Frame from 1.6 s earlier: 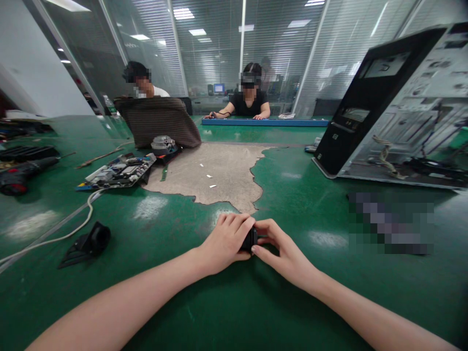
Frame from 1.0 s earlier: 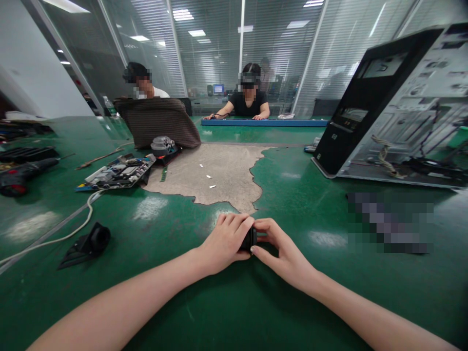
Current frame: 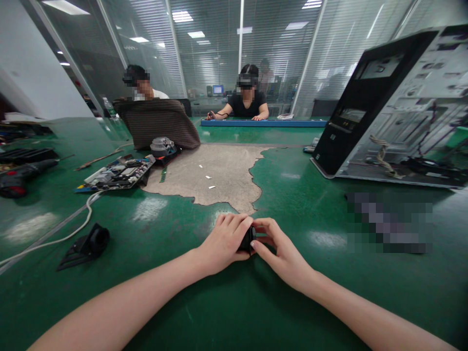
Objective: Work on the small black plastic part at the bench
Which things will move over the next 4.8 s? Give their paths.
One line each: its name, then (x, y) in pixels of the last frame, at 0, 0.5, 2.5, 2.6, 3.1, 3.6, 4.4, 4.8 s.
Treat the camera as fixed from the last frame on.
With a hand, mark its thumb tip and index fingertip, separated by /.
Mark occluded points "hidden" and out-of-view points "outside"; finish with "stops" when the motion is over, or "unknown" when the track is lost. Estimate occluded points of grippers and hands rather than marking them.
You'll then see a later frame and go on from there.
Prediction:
small black plastic part: (247, 240) (247, 240) (128, 314) (185, 265) (254, 231) stops
left hand: (248, 250)/(256, 222) (248, 251)/(256, 223) (164, 307)/(169, 268) (199, 280)/(202, 246) (268, 251)/(266, 216) (260, 251)/(262, 217) stops
right hand: (255, 241)/(251, 228) (256, 243)/(252, 232) (126, 334)/(151, 282) (189, 274)/(200, 244) (260, 237)/(263, 220) (260, 238)/(261, 224) (262, 234)/(259, 223) (263, 233)/(262, 226)

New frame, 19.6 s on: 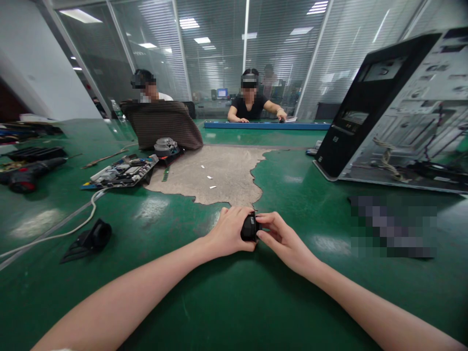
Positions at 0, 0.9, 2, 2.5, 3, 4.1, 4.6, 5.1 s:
small black plastic part: (250, 228) (250, 228) (246, 226) (164, 337) (141, 325) (254, 225) stops
left hand: (254, 243)/(257, 216) (254, 245)/(257, 216) (255, 249)/(250, 217) outside/(179, 320) (165, 335)/(173, 287) (258, 240)/(262, 214) stops

